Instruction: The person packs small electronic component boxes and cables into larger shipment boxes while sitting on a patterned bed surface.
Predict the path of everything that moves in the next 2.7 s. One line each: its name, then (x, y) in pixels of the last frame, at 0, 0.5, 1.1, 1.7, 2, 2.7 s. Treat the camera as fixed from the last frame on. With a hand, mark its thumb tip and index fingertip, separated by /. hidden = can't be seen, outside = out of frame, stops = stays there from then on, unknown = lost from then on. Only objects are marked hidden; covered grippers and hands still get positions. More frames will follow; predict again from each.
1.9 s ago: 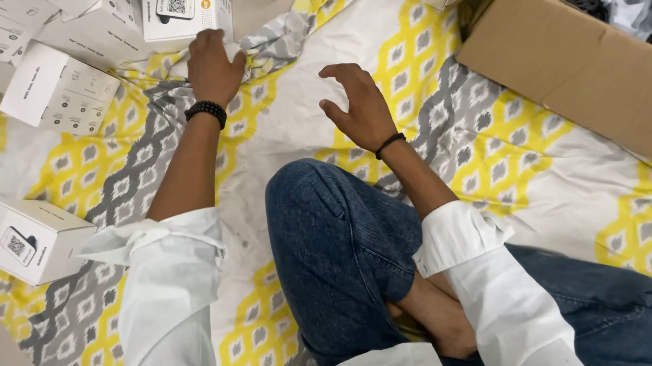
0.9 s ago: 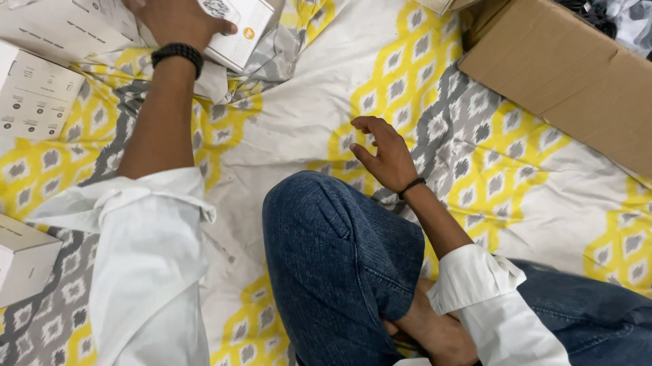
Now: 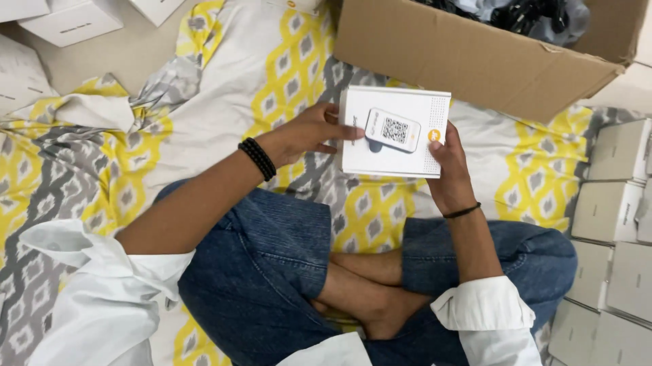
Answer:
white product box with QR code picture: (395, 132) (423, 163) (417, 168) (424, 169) (421, 164) (407, 157)
left hand: (361, 130)/(345, 112) (369, 163)/(368, 156) (375, 179)/(397, 173) (411, 168)/(434, 162) (458, 99)/(441, 57) (396, 133)/(400, 124)
right hand: (433, 141)/(430, 118) (468, 151)/(456, 133) (442, 214)/(439, 209) (383, 212)/(390, 199) (390, 222)/(389, 223) (397, 197)/(401, 154)

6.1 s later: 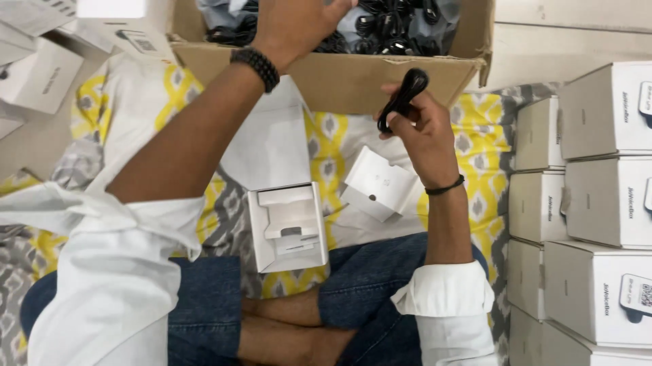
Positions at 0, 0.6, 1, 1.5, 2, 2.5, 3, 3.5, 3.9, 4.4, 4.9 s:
coiled black cable: (401, 100) (330, 167) (293, 202) stops
adapter in translucent plastic bag: hidden (241, 194) (257, 191) (269, 196) (269, 201) (303, 230) (307, 242) (296, 207) (295, 203) stops
right hand: (397, 113)/(393, 89) (289, 220)/(279, 201) (271, 220)/(269, 199) (267, 210)/(268, 202) (266, 219)/(283, 192) (293, 242)/(315, 227) (299, 255)/(320, 245) (286, 219)/(302, 209) (288, 214)/(303, 210) (286, 214)/(304, 215) (285, 219)/(305, 215)

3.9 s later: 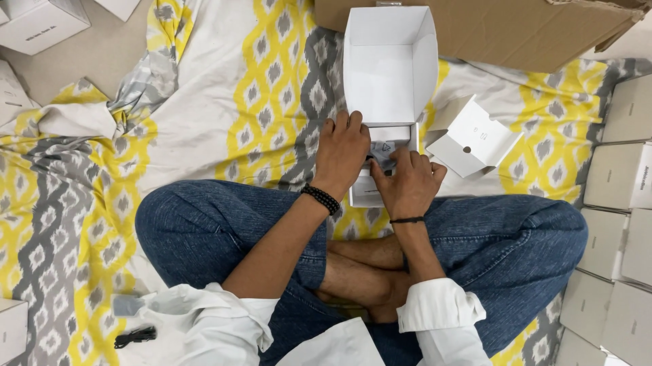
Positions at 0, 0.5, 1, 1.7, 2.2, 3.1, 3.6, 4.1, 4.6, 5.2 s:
white folded cardboard insert: (475, 137) (475, 137) (475, 137) (475, 137) (475, 137) (475, 137) (475, 137) (497, 136) (490, 145) (500, 151)
adapter in translucent plastic bag: (383, 153) (383, 152) (382, 151) (385, 150) (385, 147) (375, 141) (378, 145) (382, 150) stops
left hand: (353, 141)/(353, 140) (353, 140)/(354, 138) (354, 140)/(354, 139) (353, 140)/(354, 137) (354, 140)/(356, 135) (352, 159)/(356, 155) (356, 157)/(359, 151) (457, 158)/(466, 126) (463, 165)/(464, 126) (479, 172)/(473, 137)
right hand: (374, 164)/(393, 160) (373, 163)/(394, 165) (369, 168)/(393, 165) (375, 163)/(394, 163) (383, 166)/(391, 153) (383, 152)/(386, 146) (394, 165)/(394, 154) (514, 159)/(537, 141) (502, 157)/(519, 135) (506, 152)/(547, 137)

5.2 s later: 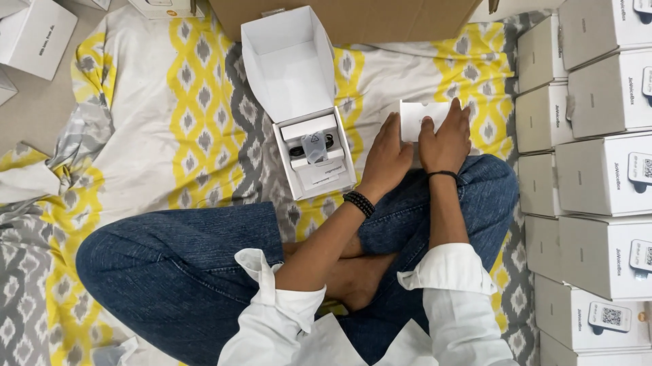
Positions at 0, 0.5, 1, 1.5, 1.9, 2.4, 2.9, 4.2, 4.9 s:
white product box with QR code picture: (310, 137) (310, 137) (310, 137) (310, 137) (310, 137) (310, 137) (310, 137) (310, 155) (312, 162)
white folded cardboard insert: (424, 121) (377, 132) (302, 145) (309, 143) (310, 147) (311, 149) (309, 149) hidden hidden
left hand: (408, 145)/(396, 114) (349, 166)/(336, 124) (272, 172)/(267, 141) (280, 169)/(275, 139) (290, 169)/(274, 139) (297, 177)/(270, 133) (295, 170)/(279, 135) (220, 150)/(258, 135) (295, 175)/(270, 150)
right hand: (428, 121)/(461, 99) (414, 137)/(420, 108) (332, 148)/(331, 119) (338, 146)/(337, 117) (340, 155)/(336, 124) (344, 162)/(334, 129) (345, 167)/(333, 129) (379, 112)/(338, 111) (331, 165)/(341, 134)

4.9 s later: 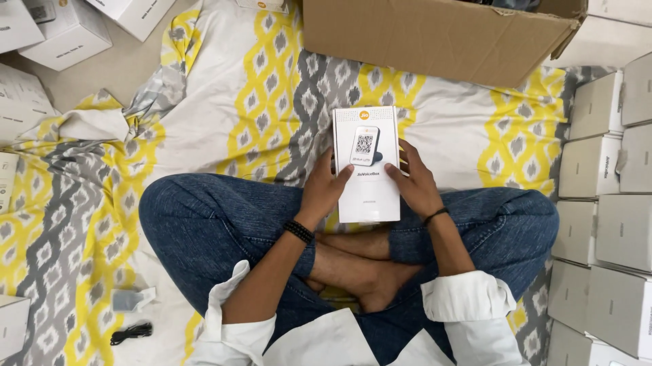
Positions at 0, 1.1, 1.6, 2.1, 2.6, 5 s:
white product box with QR code picture: (367, 161) (376, 128) (567, 157) outside outside hidden
left hand: (352, 167)/(331, 142) (347, 135)/(336, 118) (494, 186)/(504, 146) outside (637, 351)/outside unknown
right hand: (388, 164)/(400, 140) (394, 140)/(412, 116) (561, 217)/(622, 193) outside outside (107, 219)/(99, 202)

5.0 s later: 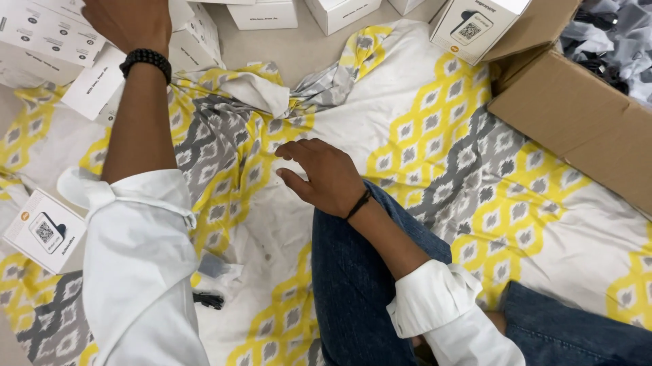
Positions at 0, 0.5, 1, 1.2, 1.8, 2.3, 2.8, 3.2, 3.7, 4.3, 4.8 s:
white product box with QR code picture: hidden hidden (171, 28) (258, 47) (562, 191) (537, 213) (554, 218) (585, 216) (550, 216) (542, 227) (544, 229)
white folded cardboard insert: hidden hidden hidden hidden hidden hidden hidden (545, 237) (545, 237) (517, 236) (624, 241)
right hand: (281, 172)/(279, 152) (283, 166)/(282, 147) (282, 168)/(285, 148) (329, 131)/(344, 98) (601, 226)/(588, 208) (572, 252)/(570, 243) (573, 260)/(567, 240) (551, 258)/(567, 232) (501, 270)/(499, 267) (494, 254)/(507, 210) (580, 274)/(625, 238)

